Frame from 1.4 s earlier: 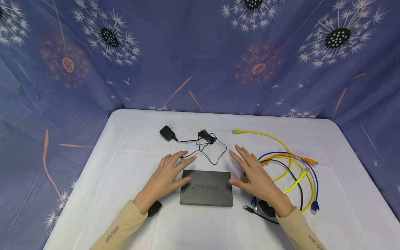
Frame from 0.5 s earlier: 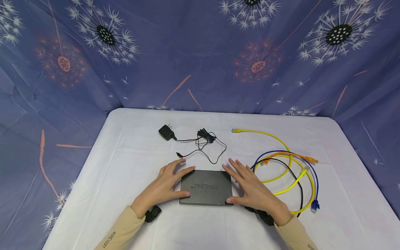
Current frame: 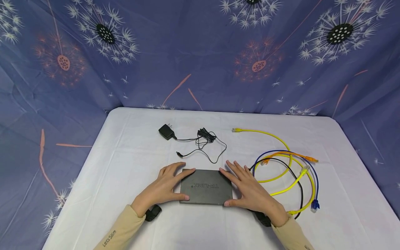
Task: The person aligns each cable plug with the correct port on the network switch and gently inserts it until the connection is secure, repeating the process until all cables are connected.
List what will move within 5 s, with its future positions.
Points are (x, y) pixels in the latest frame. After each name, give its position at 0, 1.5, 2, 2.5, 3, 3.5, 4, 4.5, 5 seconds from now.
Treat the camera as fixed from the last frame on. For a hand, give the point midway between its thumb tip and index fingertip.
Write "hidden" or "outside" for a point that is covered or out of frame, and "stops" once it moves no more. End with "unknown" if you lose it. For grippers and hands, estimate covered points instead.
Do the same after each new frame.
gray TP-Link network switch: (206, 187) (205, 180) (209, 171) (209, 163) (206, 164) (206, 173) (206, 171) (207, 160) (204, 159)
left hand: (195, 185) (197, 177) (197, 164) (196, 158) (193, 153) (196, 156) (196, 152) (202, 153) (200, 152)
right hand: (226, 188) (225, 184) (228, 176) (228, 170) (232, 168) (231, 178) (229, 178) (227, 172) (222, 172)

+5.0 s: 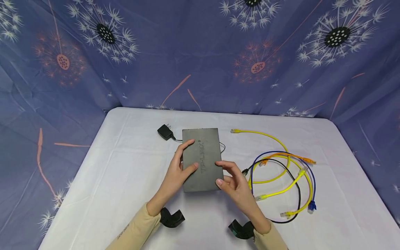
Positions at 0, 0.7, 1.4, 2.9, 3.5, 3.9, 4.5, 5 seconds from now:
gray TP-Link network switch: (202, 159) (196, 159) (179, 159) (161, 165) (157, 167) (158, 167) (164, 169) (171, 169)
black power adapter with cord: (166, 133) (166, 133) (166, 133) (166, 133) (166, 133) (202, 136) stops
left hand: (199, 152) (194, 152) (177, 153) (159, 158) (155, 160) (155, 161) (162, 162) (169, 164)
right hand: (221, 172) (213, 175) (218, 163) (199, 157) (193, 155) (194, 155) (204, 155) (214, 156)

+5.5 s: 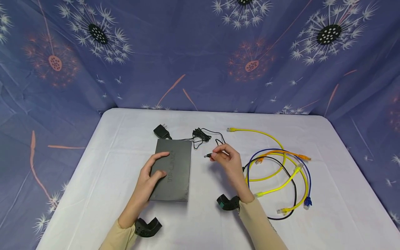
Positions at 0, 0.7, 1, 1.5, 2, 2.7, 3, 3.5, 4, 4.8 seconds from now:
gray TP-Link network switch: (171, 169) (180, 172) (183, 172) (186, 173) stops
left hand: (170, 164) (178, 165) (181, 165) (184, 166) (185, 166) stops

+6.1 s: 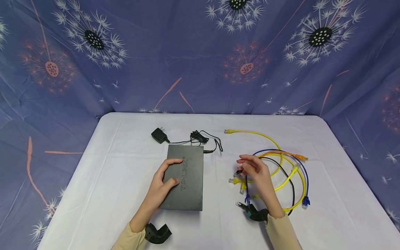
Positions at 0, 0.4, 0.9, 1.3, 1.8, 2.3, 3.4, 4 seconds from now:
black Ethernet cable: (291, 181) (291, 181) (290, 181) (290, 181) (290, 181) (289, 180) (280, 180) (275, 176)
right hand: (245, 161) (248, 164) (247, 165) (244, 165) (245, 163) (246, 163) (239, 157) (233, 156)

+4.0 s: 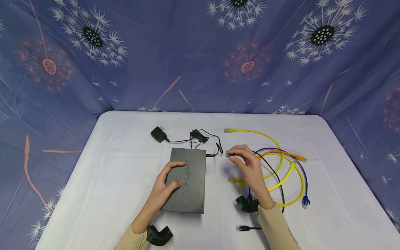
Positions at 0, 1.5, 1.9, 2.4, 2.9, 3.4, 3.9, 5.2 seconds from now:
right hand: (233, 156) (219, 158) (218, 157) (217, 158) (216, 158) (215, 158) (217, 158) (228, 156)

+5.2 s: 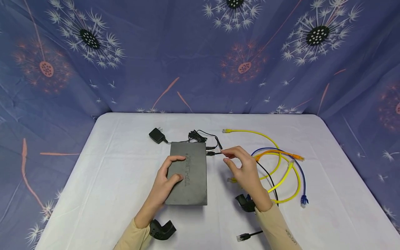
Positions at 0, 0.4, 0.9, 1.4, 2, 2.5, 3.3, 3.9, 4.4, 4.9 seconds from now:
right hand: (226, 157) (236, 159) (244, 162) (252, 166) (256, 173) (254, 179) (251, 181) (249, 182) (244, 178) (236, 174)

